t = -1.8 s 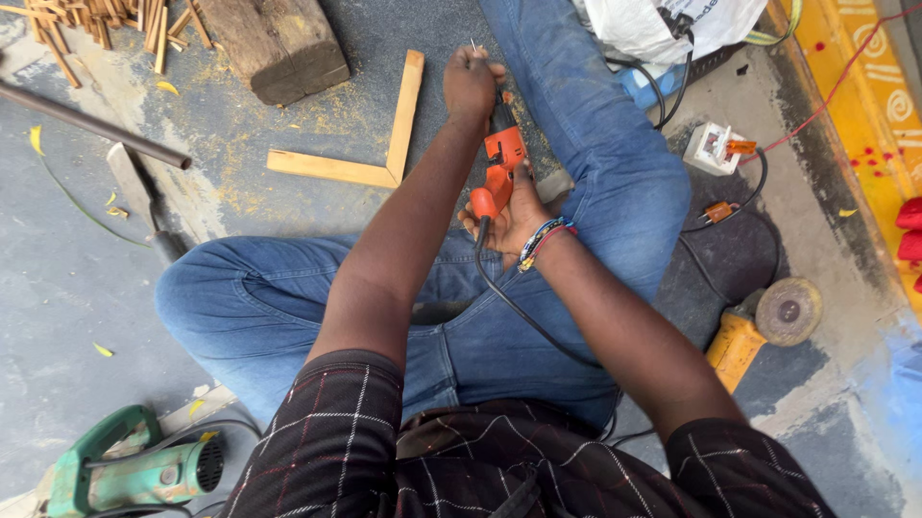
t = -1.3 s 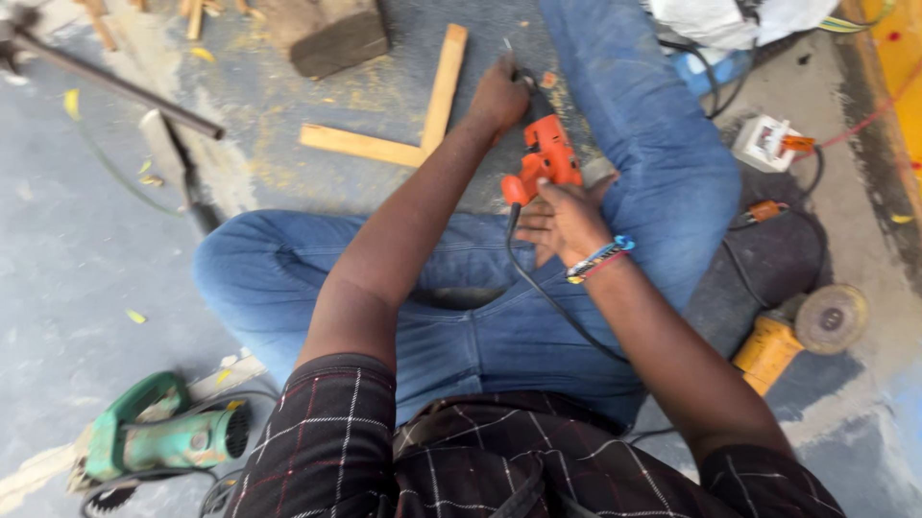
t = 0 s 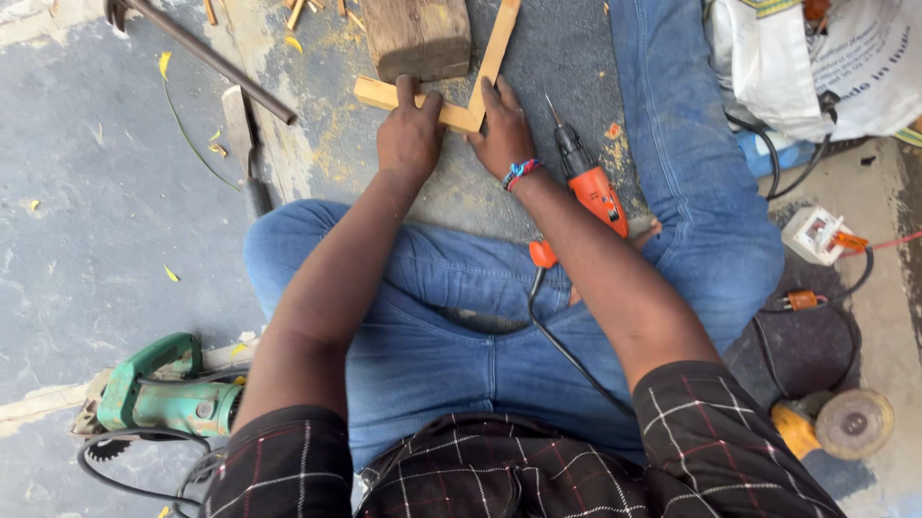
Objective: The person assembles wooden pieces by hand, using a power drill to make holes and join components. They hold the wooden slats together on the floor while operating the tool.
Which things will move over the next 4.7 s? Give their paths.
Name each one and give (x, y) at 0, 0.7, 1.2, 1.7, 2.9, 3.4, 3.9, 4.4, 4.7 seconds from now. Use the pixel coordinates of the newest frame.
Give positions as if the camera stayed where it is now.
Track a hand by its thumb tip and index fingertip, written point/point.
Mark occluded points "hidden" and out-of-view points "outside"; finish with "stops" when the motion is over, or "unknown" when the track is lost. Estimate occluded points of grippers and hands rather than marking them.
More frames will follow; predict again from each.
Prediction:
mitred wooden slat: (416, 105) (415, 98) (422, 129) (423, 153) (412, 141) (420, 130) stops
mitred wooden slat: (494, 58) (485, 23) (471, 54) (462, 78) (466, 67) (461, 53) (462, 47) (457, 35) (455, 42)
thick weathered wooden block: (418, 32) (423, 2) (405, 12) (398, 60) (399, 49) (399, 39) (388, 29) stops
left hand: (439, 127)/(435, 105) (471, 14)/outside (464, 48)/outside (425, 155)/(429, 67) (385, 125)/(428, 68) (419, 146)/(424, 62) (425, 138)/(413, 52) (428, 119)/(473, 44) (444, 100)/(465, 66)
right hand: (467, 134)/(487, 73) (454, 112)/(482, 48) (461, 135)/(479, 78) (463, 156)/(473, 94) (473, 146)/(475, 90) (461, 138)/(469, 78) (459, 133)/(464, 81) (456, 126)/(464, 78) (451, 132)/(463, 86)

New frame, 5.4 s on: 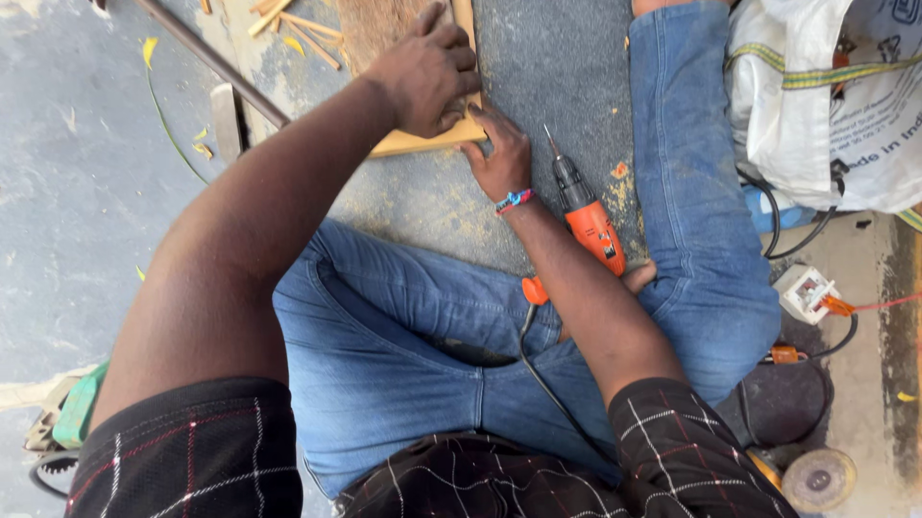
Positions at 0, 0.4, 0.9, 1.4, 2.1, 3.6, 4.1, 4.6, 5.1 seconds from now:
mitred wooden slat: (421, 141) (414, 132) (412, 135) (407, 128) (397, 134) (401, 127) stops
mitred wooden slat: (468, 60) (465, 42) (466, 49) stops
left hand: (452, 111)/(474, 84) (445, 146)/(483, 78) (442, 139)/(472, 91) (442, 132)/(467, 81) (429, 137)/(460, 87) (430, 128)/(456, 113) (438, 129)/(457, 111) (429, 128)/(451, 114) (431, 128)/(453, 103)
right hand: (461, 144)/(472, 109) (458, 138)/(472, 113) (459, 143)/(466, 93) (456, 138)/(463, 100) (460, 101)/(466, 72) (468, 135)/(474, 81) (457, 131)/(465, 91) (458, 133)/(467, 95) (451, 133)/(465, 98)

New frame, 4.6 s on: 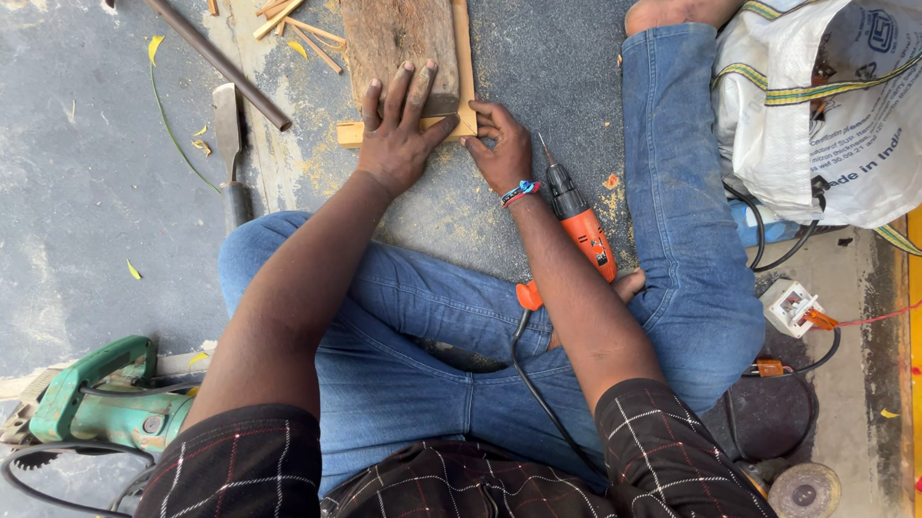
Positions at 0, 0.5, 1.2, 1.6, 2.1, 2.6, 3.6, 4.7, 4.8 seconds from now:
mitred wooden slat: (406, 129) (406, 130) (407, 131) (408, 135) (408, 140) (408, 137) (433, 141) (412, 151) (422, 155)
mitred wooden slat: (465, 62) (464, 63) (466, 65) (464, 63) (461, 67) (463, 67) (462, 77) (463, 91) (468, 102)
left hand: (434, 135)/(455, 122) (436, 135)/(457, 111) (435, 138)/(460, 91) (435, 143)/(452, 78) (441, 135)/(468, 81) (436, 149)/(476, 91) (432, 148)/(468, 92) (386, 155)/(366, 132) (402, 140)/(372, 134)
right hand: (462, 139)/(471, 103) (455, 140)/(469, 106) (459, 138)/(475, 103) (460, 143)/(478, 89) (451, 149)/(473, 86) (441, 147)/(483, 78) (445, 150)/(471, 103) (453, 172)/(467, 124) (446, 188)/(471, 150)

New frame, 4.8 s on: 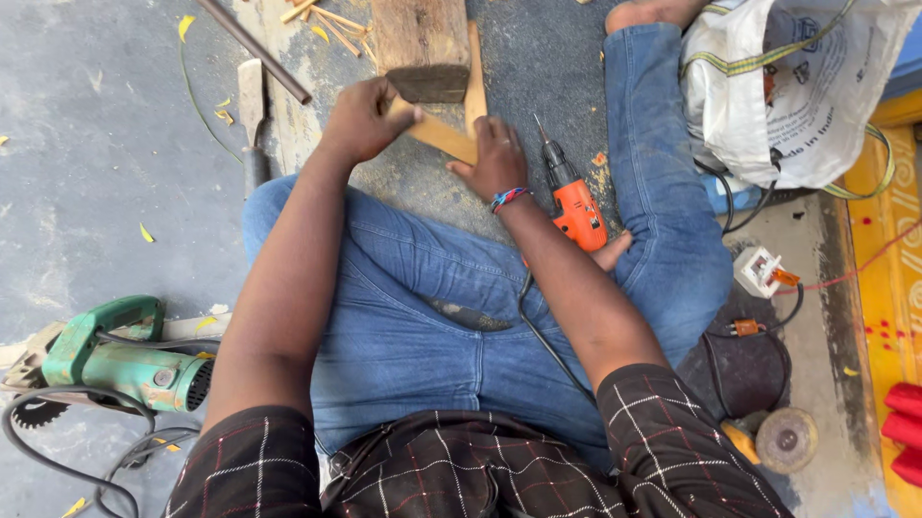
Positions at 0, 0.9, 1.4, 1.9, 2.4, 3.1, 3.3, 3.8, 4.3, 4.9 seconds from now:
mitred wooden slat: (434, 131) (455, 115) (386, 139) (406, 148) (402, 119) stops
mitred wooden slat: (475, 83) (518, 100) (491, 86) (477, 78) (462, 64) stops
left hand: (417, 116)/(386, 111) (432, 140)/(417, 112) (434, 143)/(439, 131) (448, 167)/(459, 156) (437, 136)/(443, 130) (433, 129)/(436, 119) (427, 132)/(426, 110) (430, 132)/(427, 113) (427, 128)/(427, 112) (428, 123)/(430, 116)
right hand: (453, 166)/(477, 129) (522, 109)/(501, 115) (486, 106)/(485, 86) (486, 123)/(487, 98) (476, 149)/(476, 91) (463, 139)/(479, 85) (465, 142)/(478, 85) (477, 136)/(477, 89) (479, 128)/(470, 101) (456, 133)/(470, 94)

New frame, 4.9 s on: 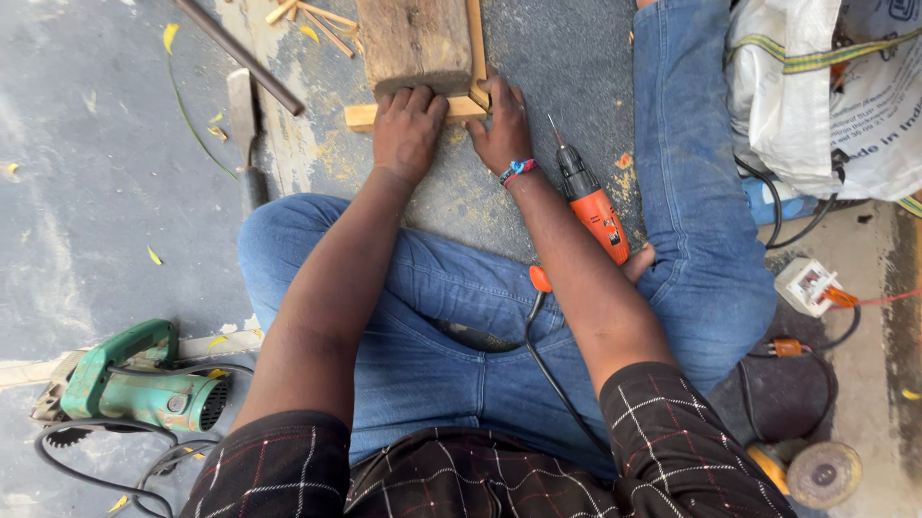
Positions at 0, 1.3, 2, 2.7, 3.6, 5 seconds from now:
left hand: (437, 116)/(438, 108) (426, 118)/(437, 104) (430, 117)/(436, 109) (403, 133)/(367, 114) stops
right hand: (469, 123)/(482, 83) (478, 120)/(481, 76) (475, 120)/(481, 78) (459, 134)/(488, 63) (463, 132)/(484, 65) (481, 98)/(485, 74)

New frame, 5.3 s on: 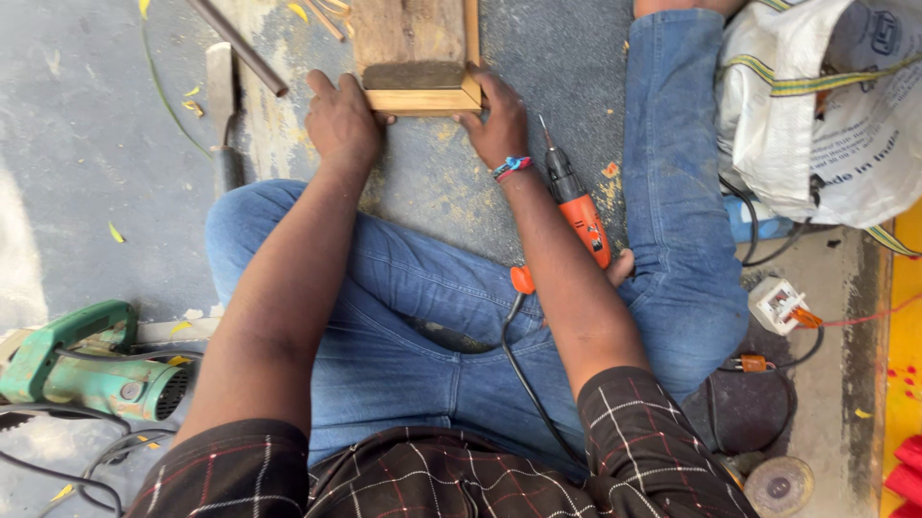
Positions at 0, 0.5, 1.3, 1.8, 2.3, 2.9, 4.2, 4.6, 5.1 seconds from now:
mitred wooden slat: (415, 101) (419, 94) (420, 93) (424, 123) (399, 133) (407, 133) (396, 136) (403, 135) (413, 135)
mitred wooden slat: (473, 39) (474, 39) (477, 46) (480, 77) (473, 112) (482, 118) (488, 107) (500, 112) (506, 98)
left hand: (390, 115)/(352, 91) (392, 113)/(360, 78) (405, 110)/(362, 78) (407, 134)/(381, 98) (431, 173)/(447, 146) (445, 176)/(452, 152) (441, 172)/(443, 145) (443, 164)/(452, 127) (448, 127)/(388, 133)
right hand: (455, 113)/(471, 68) (458, 108)/(474, 61) (461, 106)/(475, 59) (461, 151)/(477, 106) (467, 177)/(460, 143) (474, 158)/(476, 144) (464, 157)/(458, 130) (470, 148)/(476, 136) (506, 123)/(502, 115)

